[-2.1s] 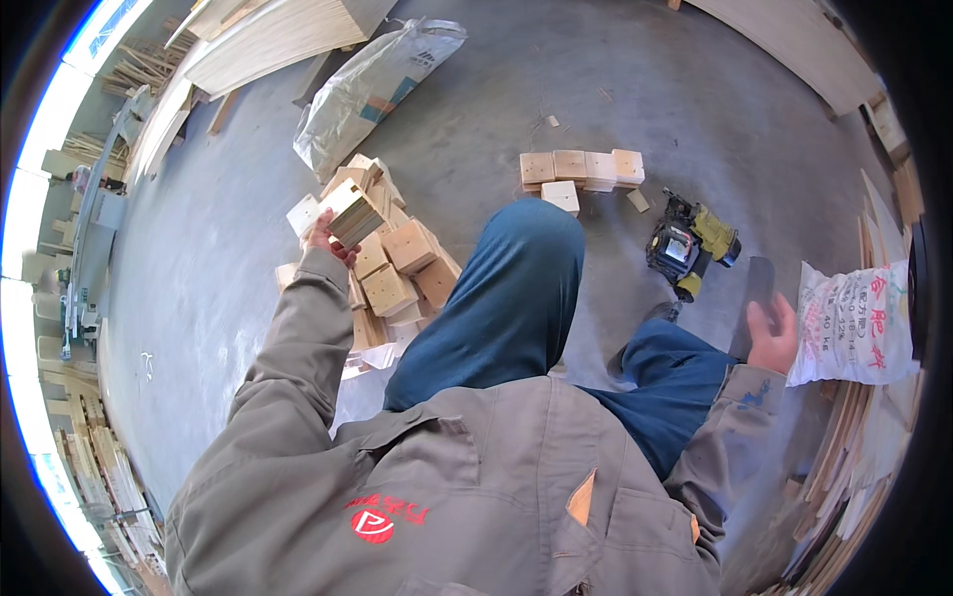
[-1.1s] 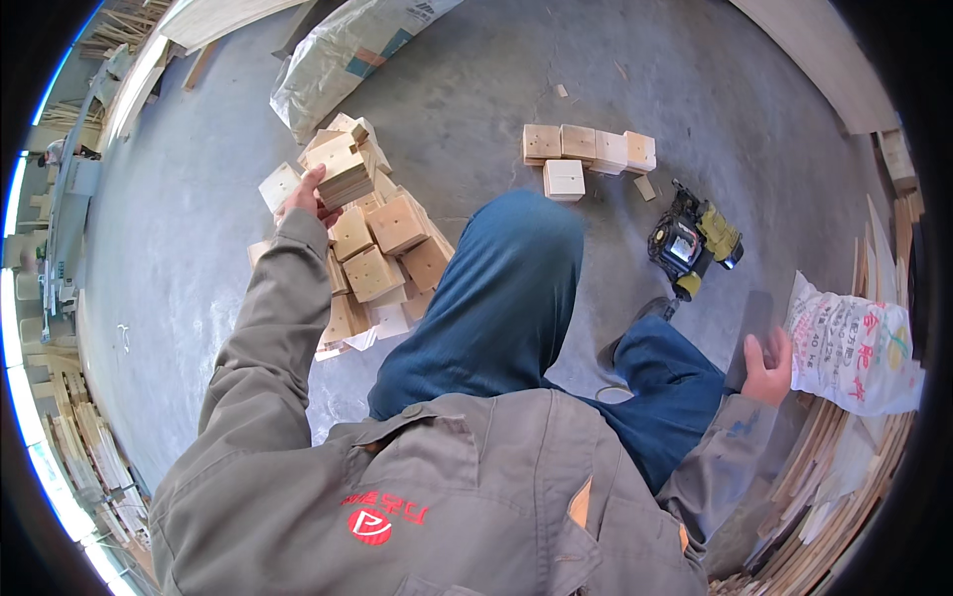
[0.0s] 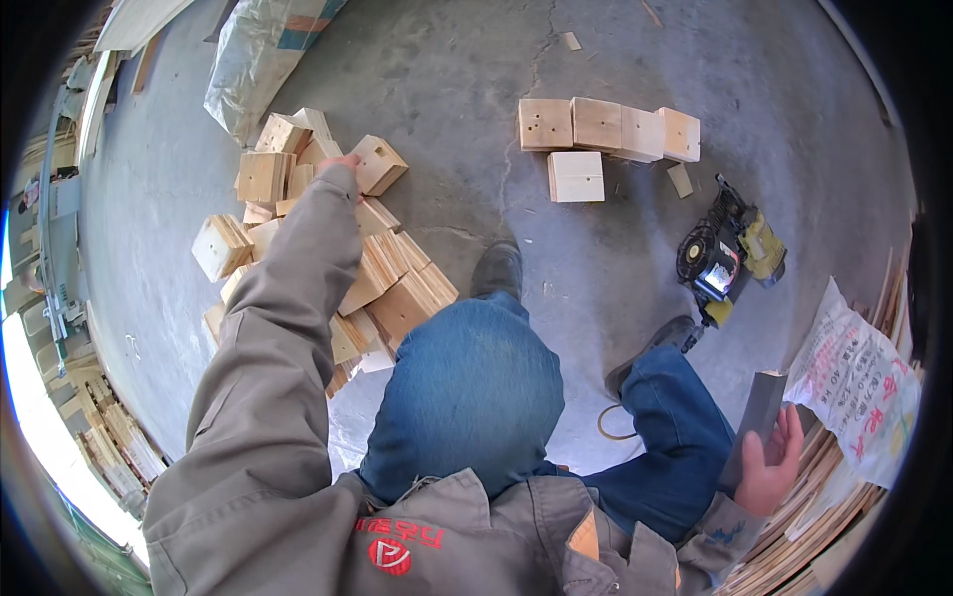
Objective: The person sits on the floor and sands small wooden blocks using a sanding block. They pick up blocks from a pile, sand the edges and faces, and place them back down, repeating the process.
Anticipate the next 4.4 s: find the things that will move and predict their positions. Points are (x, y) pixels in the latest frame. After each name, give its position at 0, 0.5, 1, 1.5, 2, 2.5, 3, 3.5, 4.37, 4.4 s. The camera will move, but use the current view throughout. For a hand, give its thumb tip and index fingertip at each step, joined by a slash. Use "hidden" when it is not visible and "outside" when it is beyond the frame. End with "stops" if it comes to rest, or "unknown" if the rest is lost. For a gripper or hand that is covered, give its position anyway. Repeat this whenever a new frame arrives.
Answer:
dark sandpaper-wrapped sanding block: (756, 425) (750, 440) (752, 465) (755, 473) (758, 473) (751, 476) (754, 475) (754, 476) (656, 415) (668, 419)
layered wooden block with pale faces: (576, 176) (576, 176) (576, 176) (576, 176) (581, 176) (582, 222) (576, 225) (647, 314) (615, 421) (617, 418)
left hand: (359, 154)/(350, 166) (361, 119)/(354, 124) (525, 141)/(528, 84) (561, 199)/(569, 139) (561, 199)/(561, 147) (556, 242)/(568, 188) (558, 241)/(563, 190) (624, 321)/(636, 263) (575, 425)/(616, 371) (575, 424)/(615, 370)
right hand: (752, 440)/(791, 406) (742, 455)/(785, 422) (738, 489)/(782, 454) (747, 505)/(780, 464) (751, 504)/(780, 463) (733, 511)/(779, 468) (737, 508)/(778, 470) (743, 485)/(782, 465) (658, 418)/(678, 390) (661, 427)/(684, 395)

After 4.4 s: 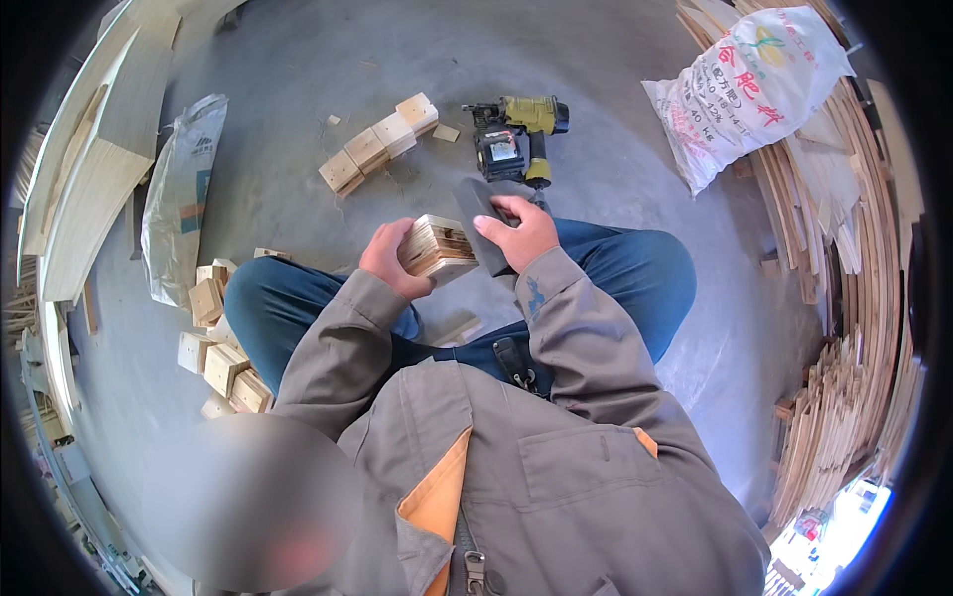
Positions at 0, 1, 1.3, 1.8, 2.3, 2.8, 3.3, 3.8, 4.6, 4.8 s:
dark sandpaper-wrapped sanding block: (487, 223) (487, 224) (481, 251) (476, 253) (474, 236) (487, 213) (488, 204) (483, 207) stops
layered wooden block with pale faces: (438, 249) (425, 235) (424, 228) (422, 225) (421, 221) (388, 199) (389, 204) (386, 206) (393, 202) (412, 212)
left hand: (425, 281)/(410, 226) (410, 250)/(385, 206) (399, 228)/(387, 201) (415, 236)/(397, 201) (409, 232)/(410, 212) (354, 204)/(382, 197) (363, 205)/(380, 205) (364, 204)/(394, 227) (383, 209)/(391, 224) (409, 221)/(395, 223)
right hand: (474, 226)/(488, 205) (477, 211)/(474, 213) (468, 222)/(467, 228) (467, 217)/(463, 227) (475, 210)/(468, 217) (486, 196)/(484, 198) (489, 189)/(494, 187) (482, 196)/(488, 192) stops

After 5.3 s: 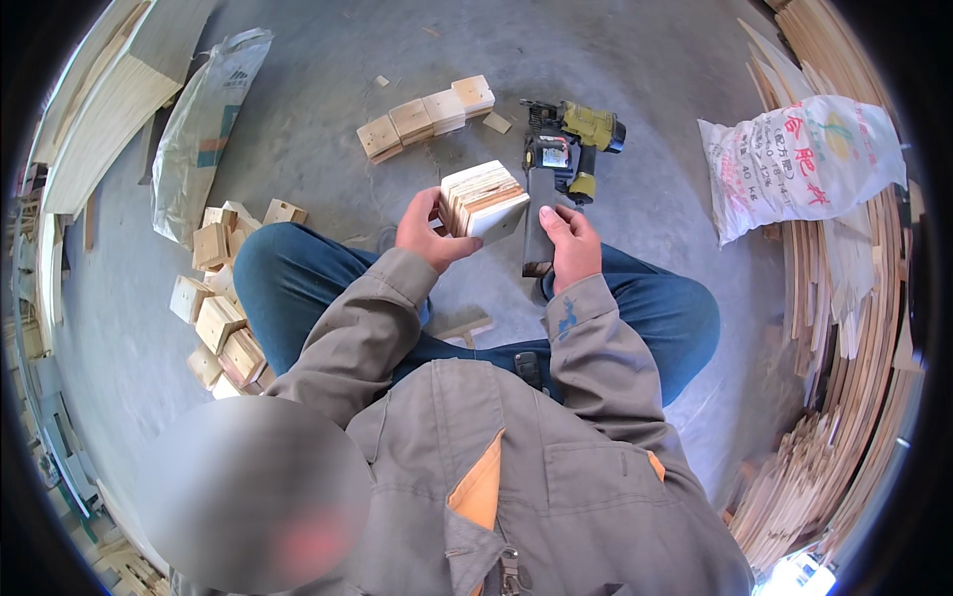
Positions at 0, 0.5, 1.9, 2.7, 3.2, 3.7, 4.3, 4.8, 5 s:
dark sandpaper-wrapped sanding block: (539, 222) (540, 217) (547, 210) (545, 211) (545, 210) (546, 211) (536, 219) (505, 228) (527, 232)
layered wooden block with pale faces: (482, 204) (485, 200) (465, 201) (474, 211) (475, 208) (478, 214) (475, 216) (469, 231) (477, 225)
left hand: (478, 241)/(450, 193) (472, 246)/(450, 183) (445, 242)/(460, 185) (465, 255)/(456, 178) (467, 248)/(451, 178) (472, 252)/(453, 185) (474, 253)/(458, 190) stops
right hand: (546, 210)/(548, 204) (548, 211)/(545, 200) (555, 207)/(558, 193) (552, 207)/(555, 193) (552, 206)/(556, 194) (552, 207)/(555, 195) (537, 214)/(549, 202) (501, 233)/(523, 206) (519, 229)/(542, 211)

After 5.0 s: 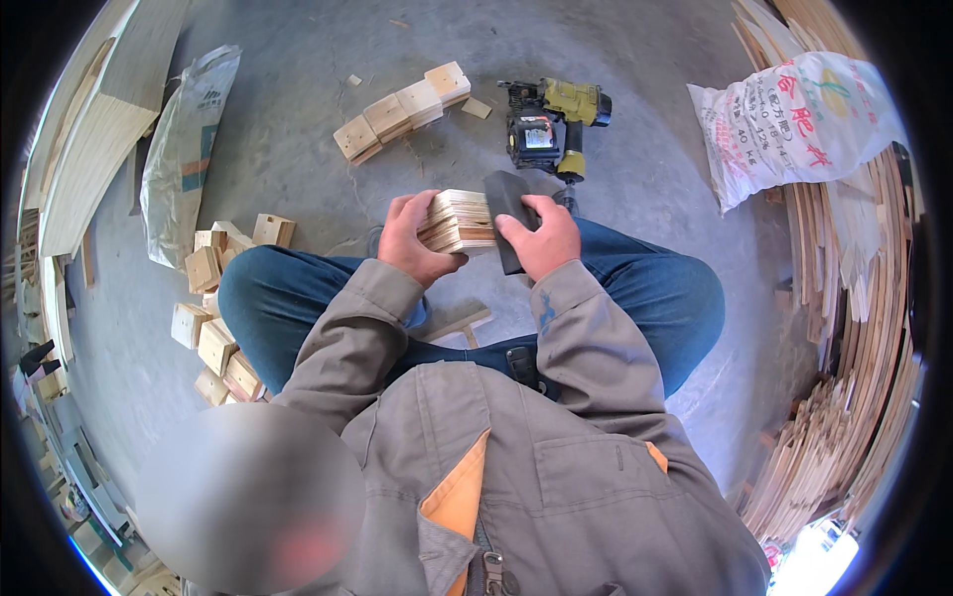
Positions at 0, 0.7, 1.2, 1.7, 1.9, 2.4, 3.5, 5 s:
dark sandpaper-wrapped sanding block: (512, 222) (522, 207) (521, 212) (526, 216) (523, 219) (519, 221) (483, 219) (515, 211)
left hand: (461, 258)/(439, 193) (456, 255)/(429, 185) (456, 255)/(435, 191) (447, 238)/(417, 176) (443, 227)/(402, 170) (453, 223)/(405, 165) (461, 249)/(438, 195) (437, 234)/(436, 185)
right hand: (502, 220)/(526, 199) (523, 198)/(530, 188) (528, 196)/(523, 195) (525, 199)/(520, 199) (518, 202)/(513, 203) (519, 201)/(509, 206) (477, 228)/(500, 191) (511, 207)/(533, 182)

